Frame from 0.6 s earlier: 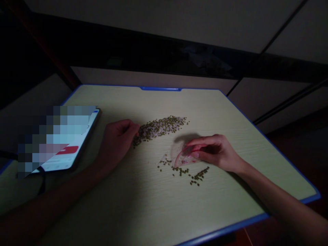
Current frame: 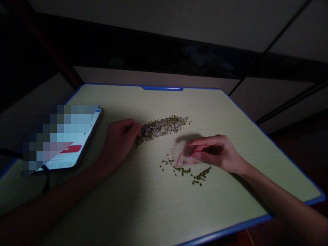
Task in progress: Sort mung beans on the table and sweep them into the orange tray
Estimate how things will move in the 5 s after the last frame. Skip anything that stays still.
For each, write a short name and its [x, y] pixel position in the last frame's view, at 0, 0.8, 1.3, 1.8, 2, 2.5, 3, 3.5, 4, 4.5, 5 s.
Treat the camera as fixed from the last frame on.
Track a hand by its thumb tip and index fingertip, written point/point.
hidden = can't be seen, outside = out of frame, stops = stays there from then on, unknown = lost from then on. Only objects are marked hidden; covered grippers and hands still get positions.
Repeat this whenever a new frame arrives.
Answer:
clear pink protractor: [188, 157] [185, 152] [185, 153] [185, 150] [184, 150] [185, 156] [185, 154] [181, 158] [183, 153] stops
right hand: [193, 158]/[185, 148] [192, 152]/[185, 144] [190, 154]/[184, 146] [191, 152]/[185, 142] [190, 153]/[184, 142] [191, 157]/[184, 147] [191, 155]/[183, 146] [188, 160]/[180, 150] [189, 155]/[183, 145] [189, 152]/[184, 142] [187, 154]/[181, 145]

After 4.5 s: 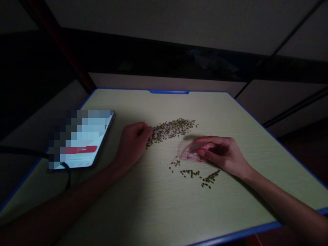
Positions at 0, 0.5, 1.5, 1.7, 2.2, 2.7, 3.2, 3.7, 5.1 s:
right hand: [198, 154]/[192, 144] [196, 155]/[190, 147] [197, 160]/[190, 151] [196, 160]/[190, 150] [197, 157]/[190, 147] [197, 156]/[190, 147] [196, 155]/[190, 145] [195, 158]/[188, 149] [196, 157]/[188, 149]

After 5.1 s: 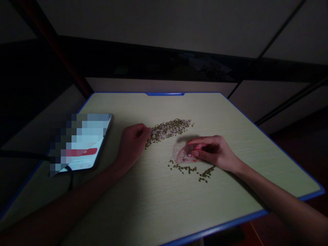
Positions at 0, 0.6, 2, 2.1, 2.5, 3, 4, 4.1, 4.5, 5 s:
clear pink protractor: [188, 153] [193, 155] [182, 152] [183, 153] [183, 155] [180, 156] [196, 185] [203, 188] [227, 191] [229, 201]
right hand: [192, 155]/[185, 147] [197, 157]/[192, 147] [188, 154]/[181, 145] [188, 154]/[181, 146] [188, 156]/[180, 149] [185, 157]/[177, 149] [207, 184]/[192, 186] [214, 186]/[197, 188] [236, 194]/[221, 196] [242, 204]/[224, 207]

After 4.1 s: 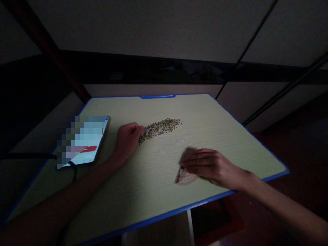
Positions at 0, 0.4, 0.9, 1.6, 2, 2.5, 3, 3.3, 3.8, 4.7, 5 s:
clear pink protractor: [187, 174] [206, 174] [206, 181] [220, 169] [205, 151] [214, 176] [224, 190] [227, 193] [233, 160] [229, 175] [231, 176]
small batch of green mung beans: hidden hidden hidden [209, 173] [205, 168] [209, 180] [213, 187] [213, 190] [218, 188] stops
right hand: [195, 171]/[183, 174] [213, 176]/[201, 179] [215, 182]/[203, 186] [229, 171]/[217, 172] [215, 149]/[205, 150] [227, 177]/[213, 176] [238, 191]/[222, 189] [242, 195]/[226, 194] [245, 168]/[233, 158] [236, 178]/[217, 166] [238, 179]/[219, 168]

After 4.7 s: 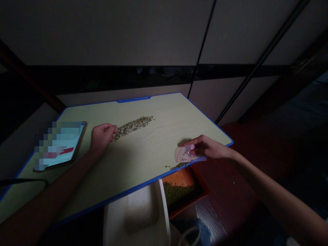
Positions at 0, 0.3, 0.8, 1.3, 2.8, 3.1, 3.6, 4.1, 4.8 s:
clear pink protractor: [188, 154] [189, 155] [178, 148] [170, 159] [174, 156] [177, 159] [181, 162] [177, 128] [152, 130]
small batch of green mung beans: [179, 165] [178, 166] [176, 167] [176, 167] [172, 168] hidden hidden hidden hidden
right hand: [192, 155]/[180, 150] [193, 155]/[181, 151] [181, 148]/[172, 144] [174, 155]/[161, 158] [178, 152]/[167, 151] [180, 156]/[169, 155] [184, 160]/[172, 158] [181, 129]/[179, 125] [155, 130]/[155, 127]

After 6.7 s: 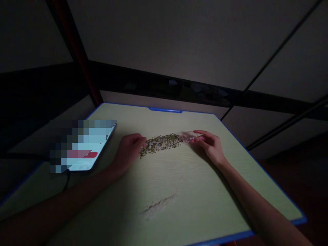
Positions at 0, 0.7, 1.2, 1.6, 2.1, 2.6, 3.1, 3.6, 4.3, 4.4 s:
clear pink protractor: [191, 138] [179, 127] [171, 136] [170, 144] [157, 129] [156, 148] [182, 131] [183, 139] [185, 163] [188, 161]
mixed pile of mung beans and rice: [161, 143] [161, 143] [159, 144] [161, 149] [162, 151] [158, 153] [163, 152] stops
left hand: [146, 139]/[144, 147] [139, 134]/[137, 143] [140, 135]/[138, 144] stops
right hand: [194, 138]/[192, 132] [184, 127]/[181, 130] [169, 136]/[162, 138] [175, 144]/[165, 146] [163, 131]/[157, 131] [162, 148]/[151, 149] [187, 132]/[181, 132] [193, 142]/[185, 141] [195, 167]/[187, 162] [197, 166]/[190, 163]

